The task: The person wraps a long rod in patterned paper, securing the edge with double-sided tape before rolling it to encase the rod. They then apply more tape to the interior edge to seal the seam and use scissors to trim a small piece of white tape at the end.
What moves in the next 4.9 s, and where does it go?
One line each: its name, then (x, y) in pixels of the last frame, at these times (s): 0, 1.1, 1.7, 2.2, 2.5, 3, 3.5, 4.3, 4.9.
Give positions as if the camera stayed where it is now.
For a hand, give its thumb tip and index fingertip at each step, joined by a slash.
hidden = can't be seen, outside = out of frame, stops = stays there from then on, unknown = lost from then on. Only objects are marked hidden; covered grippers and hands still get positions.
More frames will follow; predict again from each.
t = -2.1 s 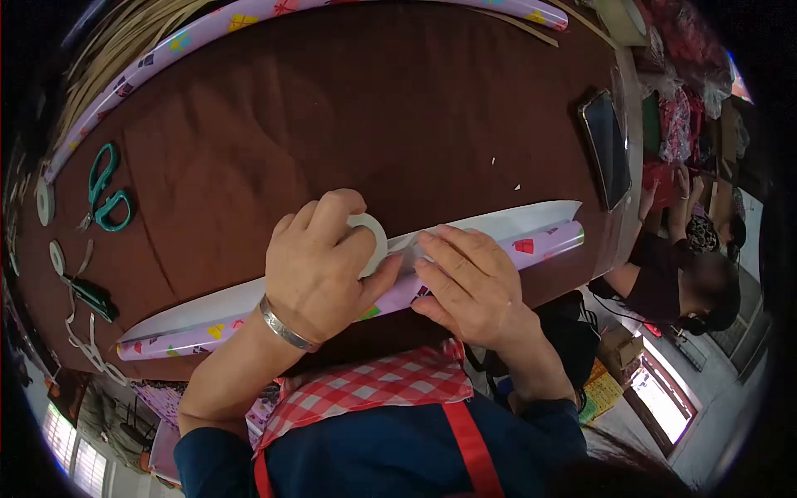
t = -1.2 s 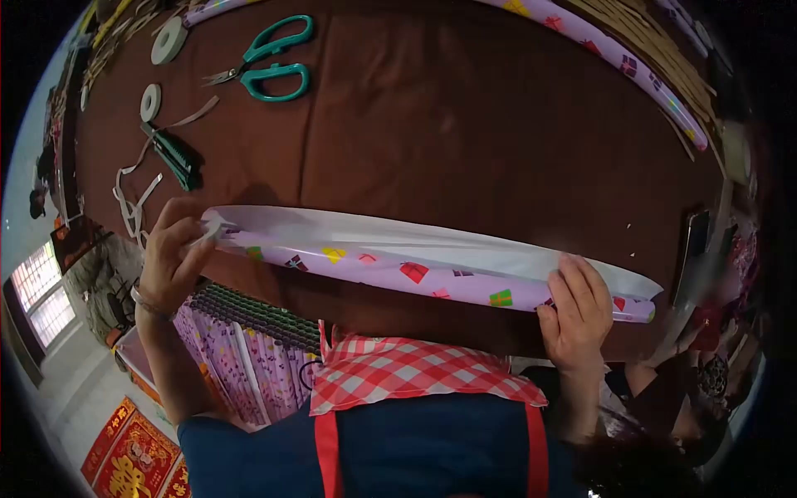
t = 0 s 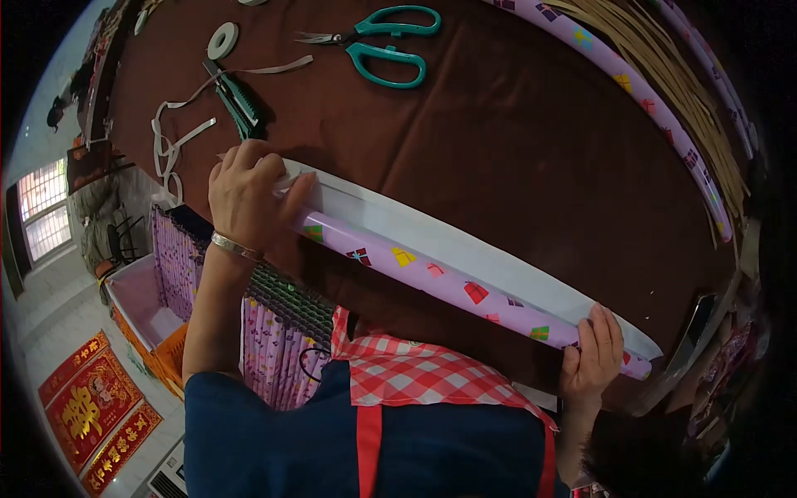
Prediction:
rod wrapped in purple patterned paper: (436, 259) (437, 261) (390, 250) (330, 225) (326, 220) stops
white double-sided tape roll: (276, 182) (284, 180) (293, 179) (297, 176) (246, 169) (226, 161) (212, 158) (219, 150) (220, 148)
left hand: (306, 177)/(277, 175) (311, 176)/(284, 173) (310, 175)/(287, 173) (311, 180)/(293, 173) (253, 190)/(240, 177) (236, 169)/(225, 167) (225, 160)/(214, 158) (224, 149)/(216, 142) (227, 149)/(211, 133)
right hand: (572, 344)/(585, 322) (573, 344)/(588, 323) (402, 312)/(413, 255) (329, 267)/(328, 199) (334, 260)/(329, 199) (342, 259)/(328, 198) stops

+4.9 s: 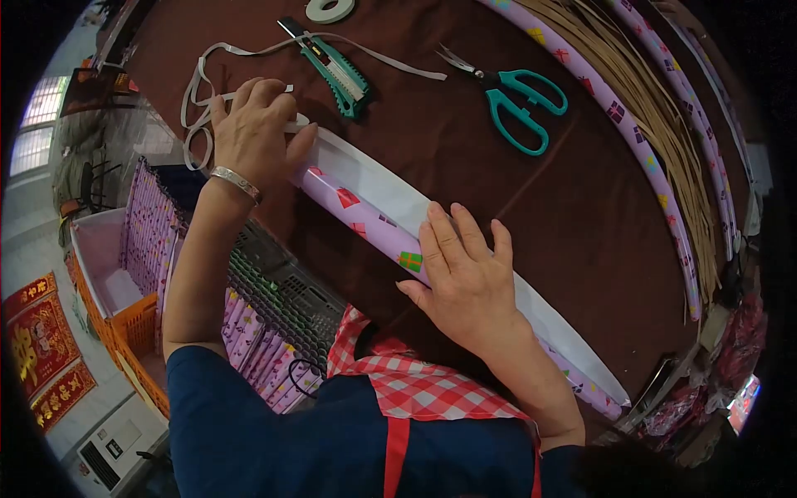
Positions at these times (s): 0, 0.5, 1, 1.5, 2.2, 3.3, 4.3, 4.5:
white double-sided tape roll: (294, 123) (284, 120) (280, 119) (294, 94) (257, 123) (278, 113) stops
left hand: (304, 127)/(288, 102) (298, 130)/(276, 124) (287, 133)/(274, 125) (306, 105)/(288, 98) (280, 134)/(254, 128) (298, 122)/(273, 120) (291, 133)/(270, 116) (277, 134)/(266, 110)

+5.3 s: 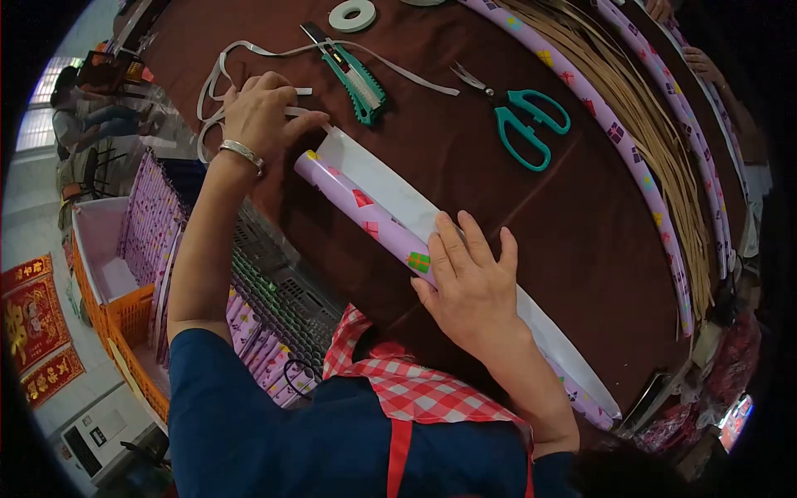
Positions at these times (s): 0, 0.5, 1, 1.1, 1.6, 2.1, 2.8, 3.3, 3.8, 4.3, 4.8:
rod wrapped in purple patterned paper: (421, 247) (421, 245) (420, 245) (421, 245) (423, 245) (425, 246) (424, 247) (425, 245) (407, 240) (382, 223) (377, 222)
white double-sided tape roll: (293, 112) (296, 118) (294, 118) (294, 118) (289, 99) (308, 94) (308, 94) (308, 94) (308, 94) (304, 102) (343, 101)
left hand: (321, 121)/(291, 105) (322, 119)/(295, 106) (323, 115)/(293, 114) (323, 115)/(292, 114) (311, 95)/(278, 63) (421, 264)/(413, 196) (408, 252)/(398, 182) (323, 146)/(315, 128) (323, 156)/(316, 147) (335, 173)/(325, 145) (333, 177)/(324, 145)
right hand: (422, 283)/(436, 240) (425, 283)/(436, 238) (425, 282)/(436, 239) (425, 281)/(436, 238) (420, 280)/(436, 237) (422, 281)/(437, 237) (426, 280)/(438, 238) (428, 281)/(437, 239) (393, 174)/(382, 142) (308, 97)/(297, 94) (352, 103)/(333, 96)

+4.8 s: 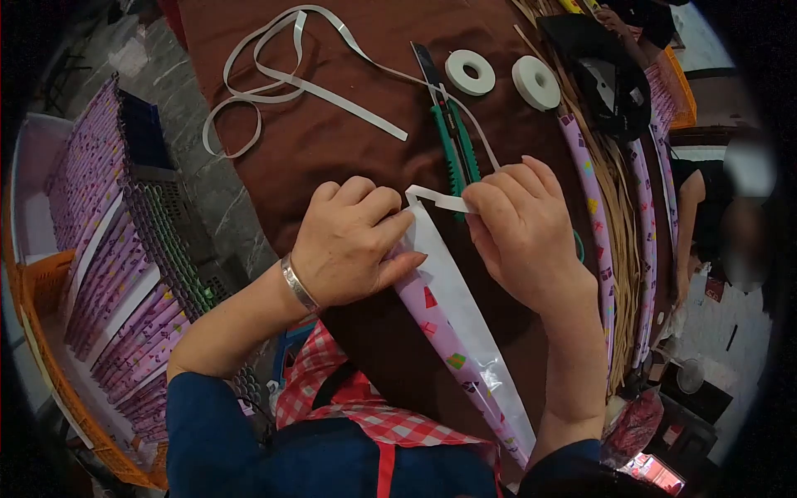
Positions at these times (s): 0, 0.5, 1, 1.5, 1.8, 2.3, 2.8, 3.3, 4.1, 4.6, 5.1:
rod wrapped in purple patterned paper: (456, 331) (453, 329) (450, 331) (454, 327) (449, 332) (450, 331) (450, 331) (449, 332) (446, 340) (445, 345) (449, 328)
white double-sided tape roll: (478, 205) (506, 249) (503, 258) (499, 262) (498, 265) (496, 277) (490, 291) (486, 303) (472, 320) (473, 333) (493, 216)
left hand: (405, 259)/(407, 220) (409, 259)/(407, 218) (407, 259)/(407, 216) (407, 212)/(410, 202) (406, 210)/(410, 204) (408, 205)/(407, 203) stops
right hand: (482, 211)/(478, 200) (518, 264)/(524, 247) (514, 271)/(521, 255) (511, 277)/(519, 258) (509, 282)/(517, 263) (509, 294)/(513, 276) (502, 309)/(506, 290) (499, 316)/(503, 302) (487, 330)/(494, 321) (485, 338)/(492, 331) (494, 237)/(515, 227)

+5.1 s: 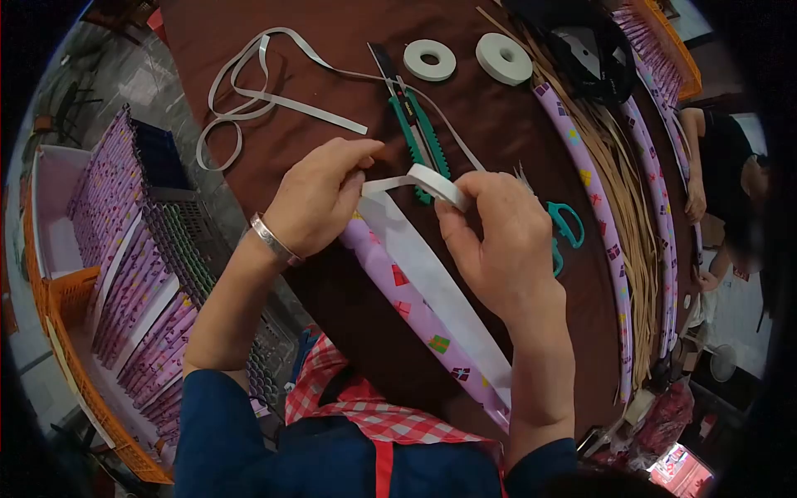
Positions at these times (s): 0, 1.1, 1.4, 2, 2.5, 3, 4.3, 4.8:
white double-sided tape roll: (437, 188) (351, 101) (332, 98) (314, 103) (329, 80) stops
teal-handled scissors: (557, 222) (557, 222) (545, 220) (544, 227) (497, 177) (439, 173) (428, 177) (426, 170)
left hand: (359, 181)/(374, 164) (366, 126)/(339, 79) (350, 117)/(319, 79) (319, 108)/(323, 83) (334, 84)/(338, 59) (326, 82)/(337, 54) (329, 83)/(343, 56) (323, 83)/(337, 55)
right hand: (446, 211)/(460, 196) (565, 258)/(569, 235) (565, 251)/(570, 219) (560, 256)/(565, 211) (530, 203)/(517, 143) (476, 188)/(444, 145) (453, 176)/(428, 147) (452, 169)/(426, 146)

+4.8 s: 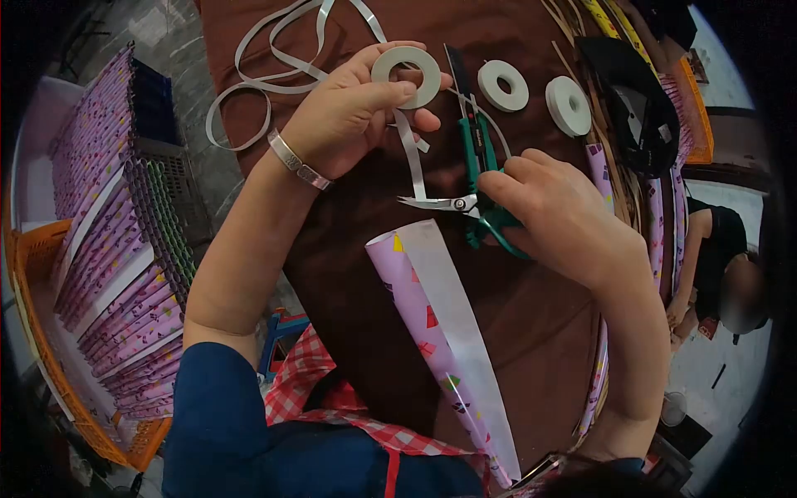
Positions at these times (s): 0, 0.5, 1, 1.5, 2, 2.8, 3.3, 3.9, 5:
rod wrapped in purple patterned paper: (450, 346) (450, 346) (450, 346) (446, 347) (438, 336) (431, 312) stops
white double-sided tape roll: (406, 77) (392, 67) (375, 51) (378, 54) (384, 57) (422, 67) (576, 326) (573, 359) outside
teal-handled scissors: (482, 210) (583, 249) (578, 279) stops
left hand: (409, 83)/(424, 51) (388, 70)/(407, 50) (364, 50)/(394, 34) (368, 55)/(404, 34) (372, 55)/(402, 37) (409, 62)/(446, 44) (578, 303)/(600, 311) (578, 346)/(591, 347) (575, 497)/(580, 477)
right hand: (512, 220)/(497, 191) (577, 272)/(601, 244) (464, 327)/(471, 298) (441, 282)/(432, 251) (437, 269)/(426, 240) (502, 322)/(516, 301) (547, 387)/(569, 377) (544, 405)/(557, 392) outside

